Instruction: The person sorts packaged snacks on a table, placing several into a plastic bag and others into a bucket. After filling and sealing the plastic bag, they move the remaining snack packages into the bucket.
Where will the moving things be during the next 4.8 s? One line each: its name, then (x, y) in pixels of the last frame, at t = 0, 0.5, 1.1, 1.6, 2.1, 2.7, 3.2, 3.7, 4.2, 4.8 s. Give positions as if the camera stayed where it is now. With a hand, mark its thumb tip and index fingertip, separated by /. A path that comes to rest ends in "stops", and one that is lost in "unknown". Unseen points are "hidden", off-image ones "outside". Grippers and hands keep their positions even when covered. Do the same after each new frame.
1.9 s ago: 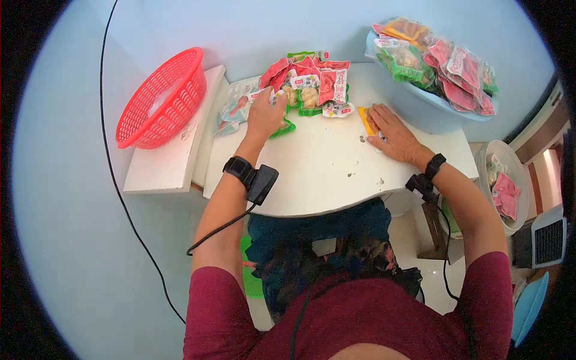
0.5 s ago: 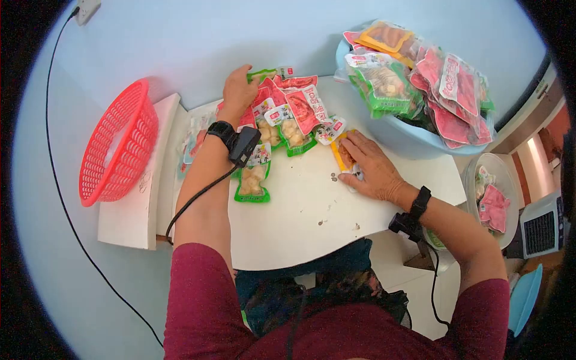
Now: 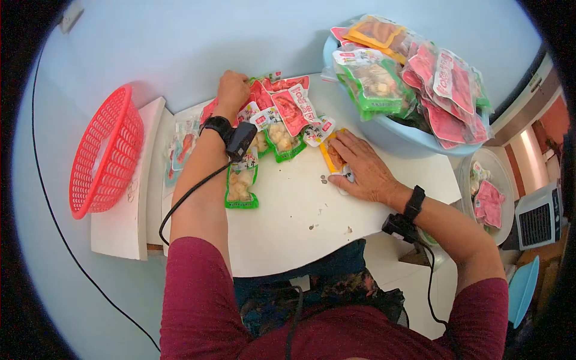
clear zip plastic bag: (101, 157) (101, 157) (101, 157) (101, 157) (101, 157) (101, 157) (107, 147) (109, 143) (107, 142) (77, 206)
green snack packet: (241, 182) (241, 182) (241, 182) (241, 182) (254, 201) (273, 204) stops
green snack packet: (279, 135) (286, 159) (303, 181) (313, 192) stops
green snack packet: (257, 137) (256, 157) (257, 171) (269, 175) stops
green snack packet: hidden hidden hidden (220, 166) (225, 168) (248, 162) stops
bunch of red and green snack packets: (270, 101) (282, 113) (282, 118) (268, 115) stops
left hand: (245, 82)/(245, 78) (254, 98)/(254, 97) (257, 123)/(258, 117) (225, 179)/(215, 161) (257, 205)/(238, 186) (243, 189)/(222, 164) (95, 168)/(91, 167) (104, 176)/(100, 168) (102, 163)/(96, 163) (49, 220)/(44, 213)
right hand: (334, 179)/(336, 141) (335, 176)/(337, 139) (337, 175)/(337, 139) (338, 170)/(342, 143) (341, 173)/(342, 153) (341, 171)/(341, 144) stops

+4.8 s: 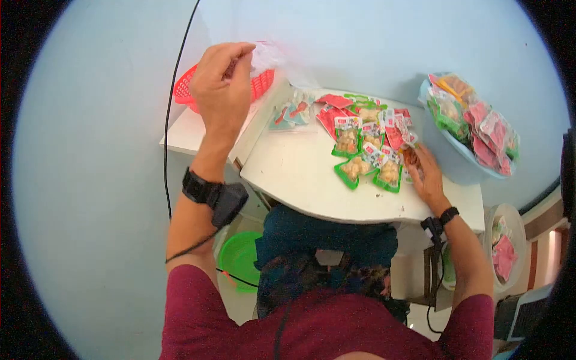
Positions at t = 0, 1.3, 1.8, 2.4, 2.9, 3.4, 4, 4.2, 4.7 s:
clear zip plastic bag: (277, 65) (371, 195) (364, 202) (339, 212) (298, 167) (306, 164) stops
left hand: (247, 52)/(250, 45) (307, 176)/(312, 176) (309, 195)/(311, 200) (294, 178)/(295, 184) (336, 186)/(326, 172) (334, 196)/(329, 190) (334, 193)/(331, 190) (332, 191)/(329, 189) (324, 176)/(319, 168)
right hand: (412, 167)/(417, 148) (430, 177)/(420, 183) (425, 182)/(418, 189) (393, 194)/(392, 197) (345, 165)/(348, 172) (343, 170)/(342, 178) (338, 178)/(339, 180) (338, 178)/(339, 180) (339, 181)/(341, 174)

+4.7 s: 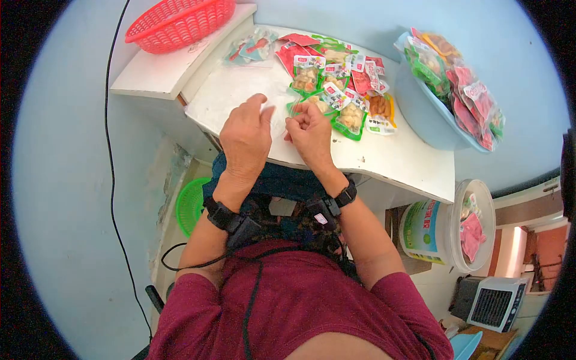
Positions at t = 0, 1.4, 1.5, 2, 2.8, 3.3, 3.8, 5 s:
green snack packet: (321, 102) (321, 102) (321, 102) (310, 106) (319, 112) (323, 123) (311, 120) (249, 105)
left hand: (268, 110)/(262, 100) (262, 127)/(266, 119) (255, 109)/(256, 104) (269, 106)/(265, 108) (267, 106)/(266, 105) (278, 109)/(278, 108) (291, 113)/(290, 106) (289, 114)/(288, 111)
right hand: (289, 119)/(293, 112) (302, 117)/(300, 105) (304, 116)/(304, 101) (331, 100)/(338, 90) (339, 105)/(348, 105) (342, 134)/(348, 119) (324, 134)/(325, 115) (285, 126)/(290, 106)

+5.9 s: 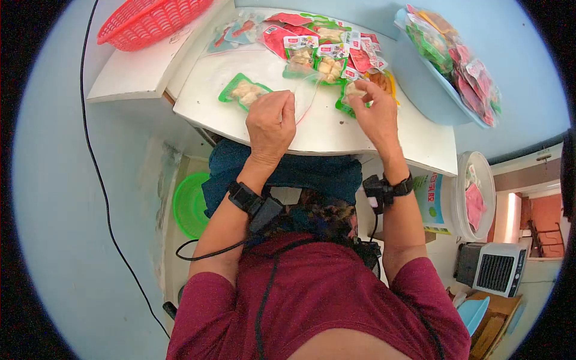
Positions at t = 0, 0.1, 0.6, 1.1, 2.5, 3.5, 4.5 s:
green snack packet: (351, 93) (354, 93) (348, 110) (348, 110) (316, 100) (291, 87) (271, 77)
right hand: (351, 97)/(356, 84) (352, 100)/(360, 91) (352, 111)/(364, 96) (348, 110)/(368, 87) (334, 101)/(330, 97) (312, 92)/(306, 85) (292, 90)/(285, 78)

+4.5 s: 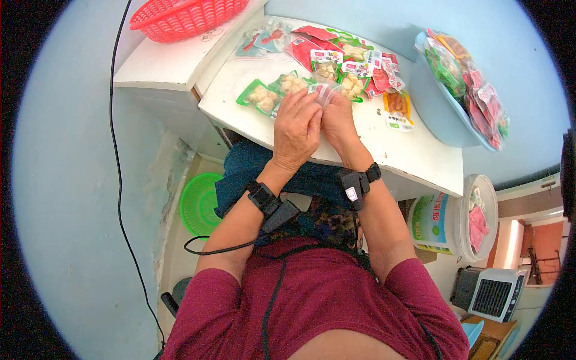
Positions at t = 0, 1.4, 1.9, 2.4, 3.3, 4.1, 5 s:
clear zip plastic bag: (284, 93) (283, 91) (280, 89) (278, 93) (272, 89) (274, 89) (279, 89)
green snack packet: (301, 86) (283, 81) (283, 79) (283, 80) (277, 77) stops
right hand: (315, 101)/(310, 89) (301, 103)/(304, 80) (307, 107)/(305, 95) (303, 131)/(295, 119) (292, 127)/(277, 107) (285, 122)/(274, 95) (289, 126)/(275, 106)

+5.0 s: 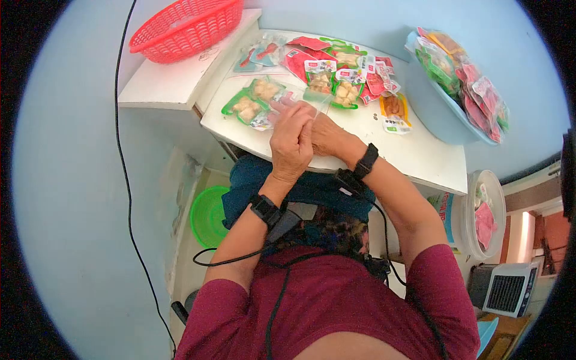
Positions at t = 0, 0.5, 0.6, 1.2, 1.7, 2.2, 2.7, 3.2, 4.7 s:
clear zip plastic bag: (273, 103) (276, 106) (276, 106) (275, 105) (281, 108) (282, 110) (287, 114) (291, 121) (279, 121)
green snack packet: (248, 110) (248, 110) (248, 110) (248, 110) (248, 110) (248, 110) (248, 110) (264, 125) (248, 128)
green snack packet: (270, 92) (271, 93) (271, 93) (271, 93) (271, 93) (271, 93) (271, 93) (282, 104) (275, 97)
green snack packet: (347, 89) (347, 89) (347, 90) (356, 106) (368, 134) (366, 142) (353, 148) (337, 143) (268, 114)
left hand: (310, 121)/(310, 115) (309, 121)/(309, 114) (310, 122)/(309, 115) (311, 125)/(310, 118) (307, 137)/(307, 124) (299, 141)/(298, 132) (309, 143)/(310, 135) (322, 157)/(326, 144) (302, 150)/(300, 136)
right hand: (287, 137)/(273, 120) (364, 94)/(363, 82) (361, 83)/(366, 68) (370, 103)/(376, 87) (382, 139)/(385, 128) (384, 144)/(382, 136) (372, 154)/(364, 142) (355, 151)/(347, 142) (300, 118)/(285, 115)

